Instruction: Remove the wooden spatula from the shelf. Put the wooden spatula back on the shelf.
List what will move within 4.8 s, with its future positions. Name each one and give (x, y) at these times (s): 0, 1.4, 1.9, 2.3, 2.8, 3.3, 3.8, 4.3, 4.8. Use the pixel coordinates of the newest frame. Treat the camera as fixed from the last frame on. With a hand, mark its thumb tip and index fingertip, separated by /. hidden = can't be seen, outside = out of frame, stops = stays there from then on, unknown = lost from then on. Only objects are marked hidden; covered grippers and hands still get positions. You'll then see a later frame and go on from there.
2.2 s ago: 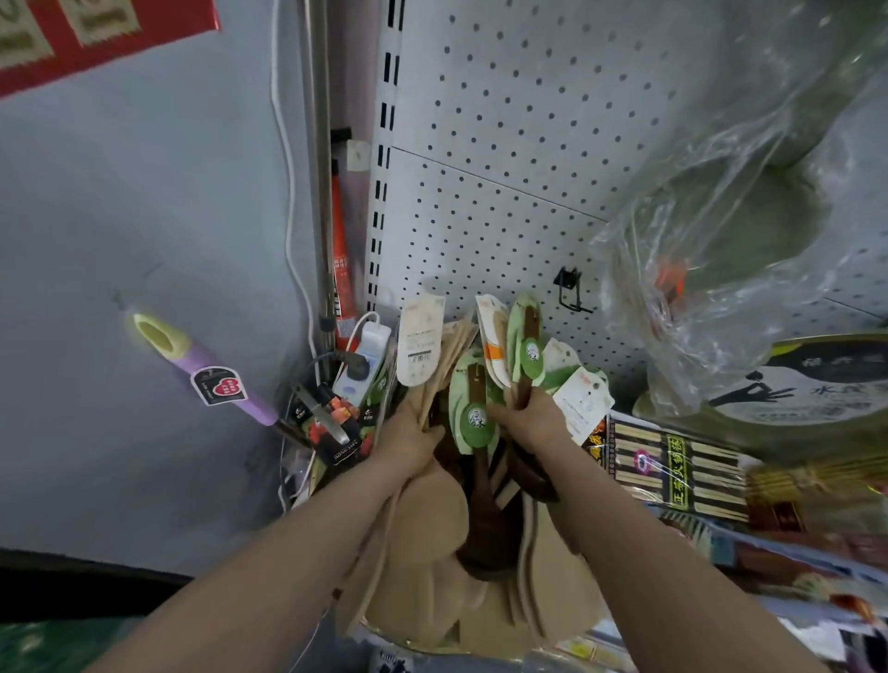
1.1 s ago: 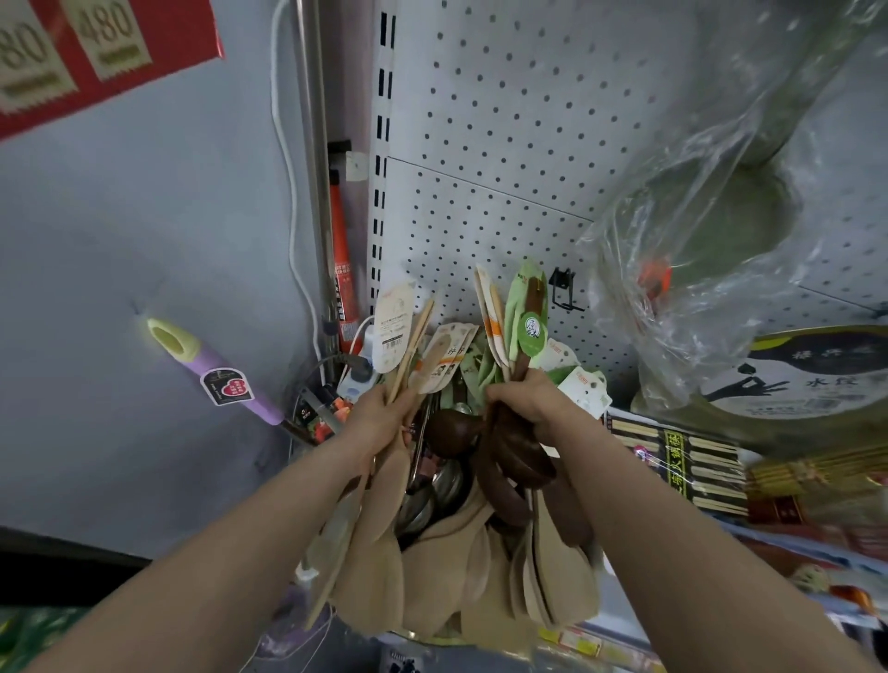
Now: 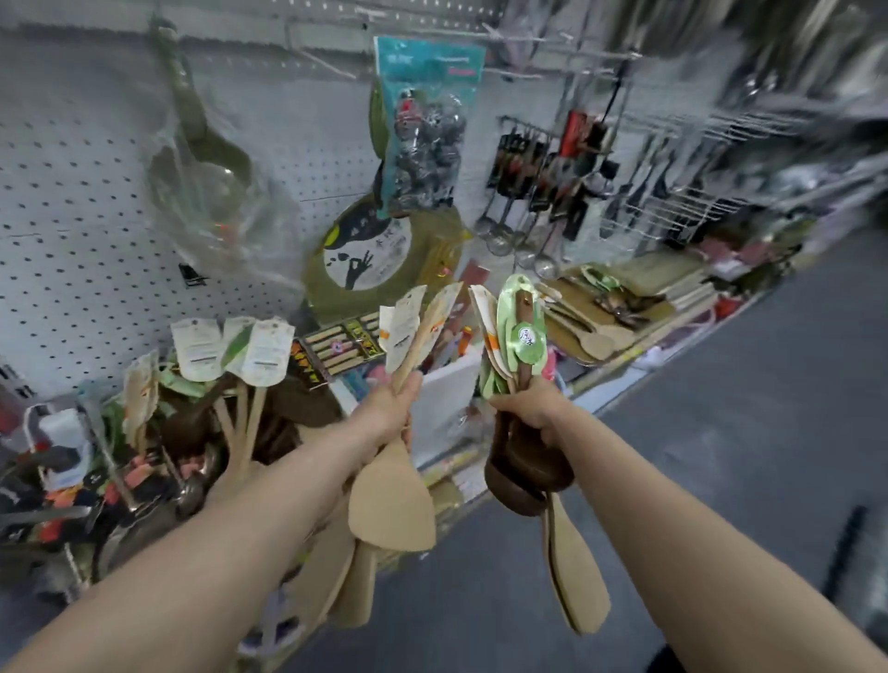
bunch of light wooden spatulas: (380, 479) (671, 341) (687, 343) (650, 355) (609, 337) (586, 329) (578, 330) stops
bunch of dark wooden ladles with green tags: (520, 402) (763, 310) (748, 295) (700, 308) (657, 292) (628, 291) (622, 287) (627, 275) (611, 271)
light wooden spatulas with orange-striped tags: (555, 513) (779, 386) (781, 355) (736, 360) (690, 338) (662, 332) (656, 329) (652, 318) (629, 311)
left hand: (418, 368)/(411, 387) (688, 294)/(687, 297) (693, 301)/(688, 310) (641, 317)/(642, 322) (593, 311)/(601, 311) (576, 299)/(565, 297) (563, 299)/(553, 305) (627, 281)/(622, 294) (612, 294)/(602, 290)
right hand: (486, 397)/(504, 396) (730, 302)/(741, 310) (721, 301)/(727, 305) (678, 315)/(678, 320) (638, 301)/(637, 305) (612, 301)/(608, 302) (605, 299)/(601, 300) (607, 280)/(605, 292) (600, 284)/(592, 287)

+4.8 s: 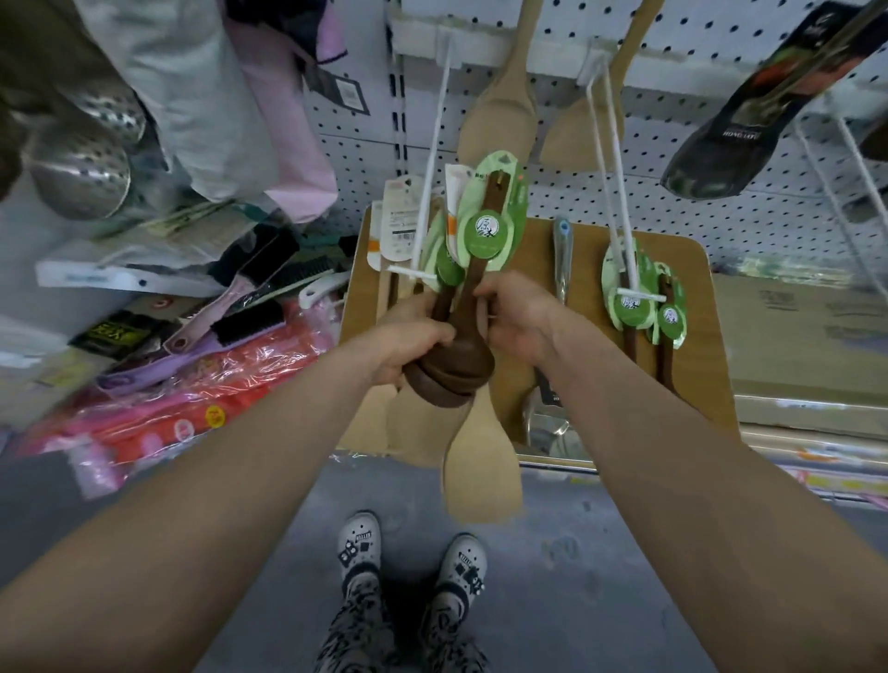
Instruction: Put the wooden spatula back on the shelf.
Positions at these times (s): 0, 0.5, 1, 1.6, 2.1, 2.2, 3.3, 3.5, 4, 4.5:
bunch of dark wooden ladles with green tags: (465, 294) (365, 281) (446, 296) (677, 332) (665, 334) (668, 334) (680, 420) (680, 420) hidden hidden
light wooden spatulas with orange-striped tags: (480, 409) (436, 361) (418, 371) (418, 371) (418, 371) (418, 371) (418, 371) (418, 371) (418, 371) hidden
left hand: (450, 346)/(466, 319) (355, 336)/(378, 302) (442, 339)/(458, 316) (635, 336)/(636, 331) (633, 347)/(632, 334) (636, 347)/(634, 334) (366, 478)/(387, 451) outside unknown
right hand: (477, 302)/(453, 297) (442, 293)/(441, 277) (453, 298)/(453, 302) (681, 343)/(686, 337) (672, 346)/(670, 339) (679, 337)/(675, 334) (424, 441)/(400, 417) outside unknown

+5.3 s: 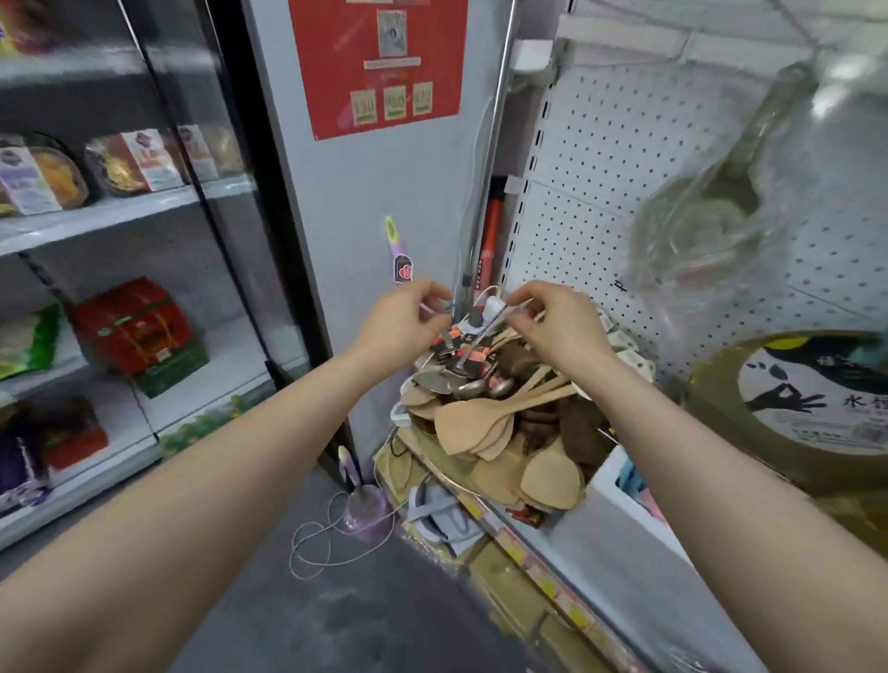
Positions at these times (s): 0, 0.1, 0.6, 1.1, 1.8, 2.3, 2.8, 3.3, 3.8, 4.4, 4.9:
bunch of light wooden spatulas with white tags: (506, 405) (506, 405) (506, 405) (506, 405) (517, 410) (521, 395) (529, 387) (532, 385) (563, 401) (572, 384) (546, 383)
pair of dark wooden ladles with green tags: hidden hidden (517, 339) (517, 339) (544, 337) (507, 306) (462, 318) (467, 323) (470, 323) (474, 321) (462, 311)
left hand: (446, 313)/(449, 298) (442, 317)/(445, 303) (444, 313)/(445, 304) (467, 342)/(477, 336) (540, 355)/(548, 352) (520, 320)/(522, 314) (479, 341)/(470, 335) (482, 356)/(469, 337) (482, 354)/(474, 340) (497, 337)/(483, 335) (491, 314)/(488, 322)
right hand: (511, 314)/(502, 306) (512, 316)/(503, 309) (512, 319)/(509, 316) (526, 355)/(532, 363) (540, 384)/(561, 409) (526, 367)/(548, 388) (536, 365)/(562, 359) (523, 362)/(540, 365) (554, 381)/(575, 380) (564, 356)/(576, 367) (536, 353)/(548, 366)

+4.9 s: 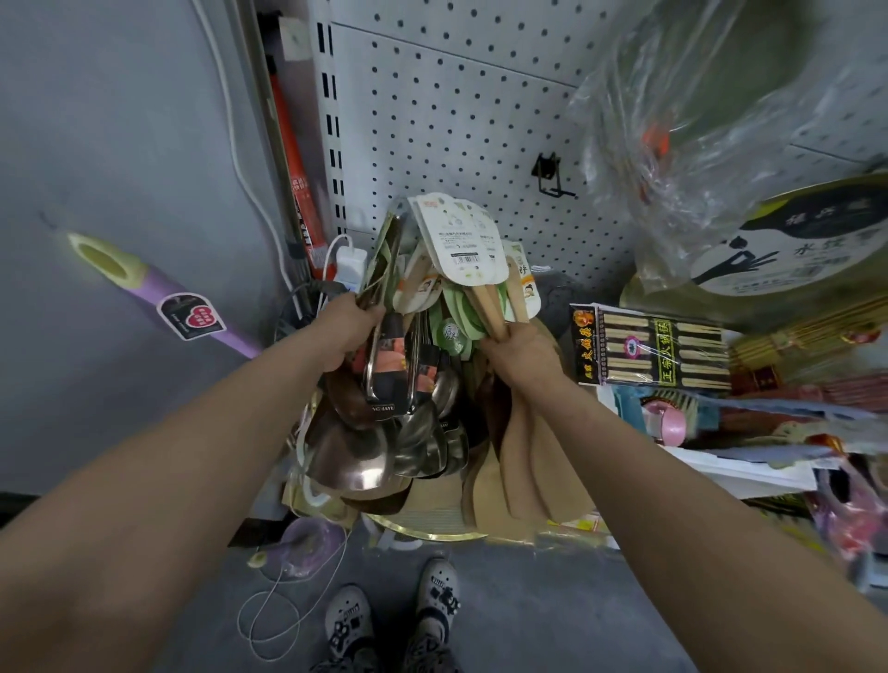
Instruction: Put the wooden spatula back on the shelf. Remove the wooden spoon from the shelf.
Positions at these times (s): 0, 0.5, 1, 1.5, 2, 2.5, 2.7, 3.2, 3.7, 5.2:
bunch of light wooden spatulas with white tags: (519, 375) (600, 447) outside outside outside outside outside outside outside outside
steel spatula with black label: (387, 368) (461, 406) (695, 578) outside outside outside outside outside outside outside
pair of dark wooden ladles with green tags: (357, 340) (434, 382) (678, 567) outside outside outside outside outside outside outside
dark wooden spatula with green tag: (488, 375) (559, 448) outside outside outside outside outside outside outside outside
left hand: (384, 303)/(378, 310) (480, 345)/(446, 330) (732, 513)/(688, 499) outside outside outside outside outside outside outside
right hand: (484, 337)/(499, 341) (556, 401)/(573, 403) (847, 613)/(857, 613) outside outside outside outside outside outside outside

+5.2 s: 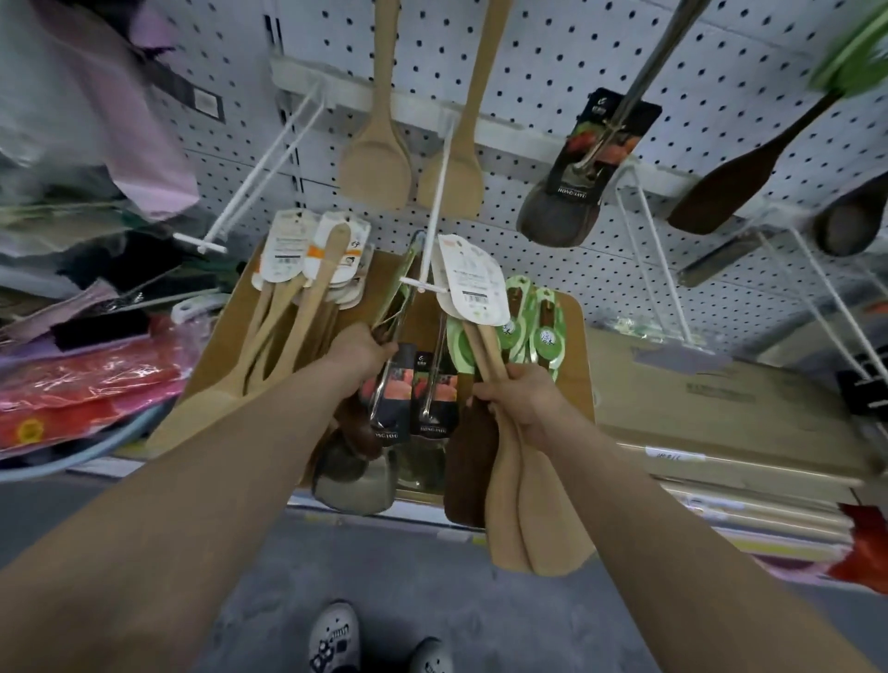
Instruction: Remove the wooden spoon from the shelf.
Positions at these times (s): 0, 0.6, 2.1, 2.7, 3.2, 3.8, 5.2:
bunch of light wooden spatulas with white tags: (513, 423) (482, 406) (300, 365) (305, 363) (291, 353) stops
pair of dark wooden ladles with green tags: (364, 375) (369, 368) (166, 372) (208, 336) (404, 326) (544, 376) (529, 360)
dark wooden spatula with green tag: (473, 423) (447, 404) (435, 382) stops
left hand: (398, 342)/(384, 344) (388, 328)/(376, 330) (179, 340)/(190, 346) (213, 311)/(222, 318) (397, 314)/(413, 320) (506, 411)/(496, 381) (489, 413)/(490, 386)
right hand: (471, 391)/(482, 389) (446, 373)/(461, 374) (275, 334)/(297, 308) (285, 309)/(313, 299) (416, 372)/(418, 366) (593, 432)/(590, 411) (577, 398)/(566, 379)

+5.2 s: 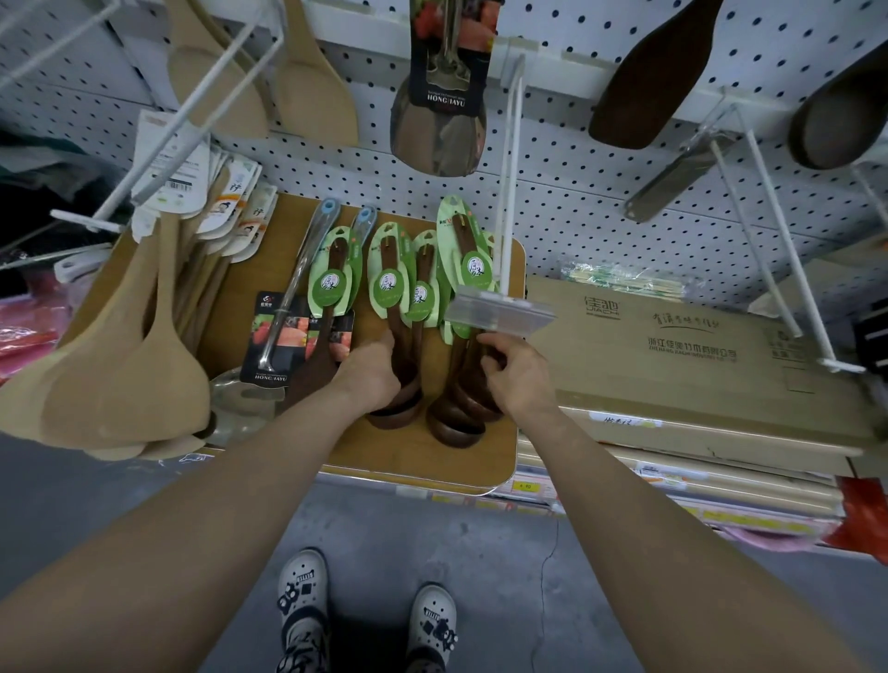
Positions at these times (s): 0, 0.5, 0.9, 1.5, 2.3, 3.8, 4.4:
dark wooden spatula with green tag: (320, 340) (320, 340) (323, 331) (352, 353) (259, 461) hidden hidden
left hand: (380, 377)/(391, 346) (383, 391)/(403, 339) (347, 363)/(356, 325) (341, 384)/(352, 321) (63, 433)/(68, 384) unknown
right hand: (486, 359)/(479, 337) (483, 366)/(474, 353) (457, 350)/(447, 335) (410, 350)/(400, 332) (144, 420)/(116, 375) unknown

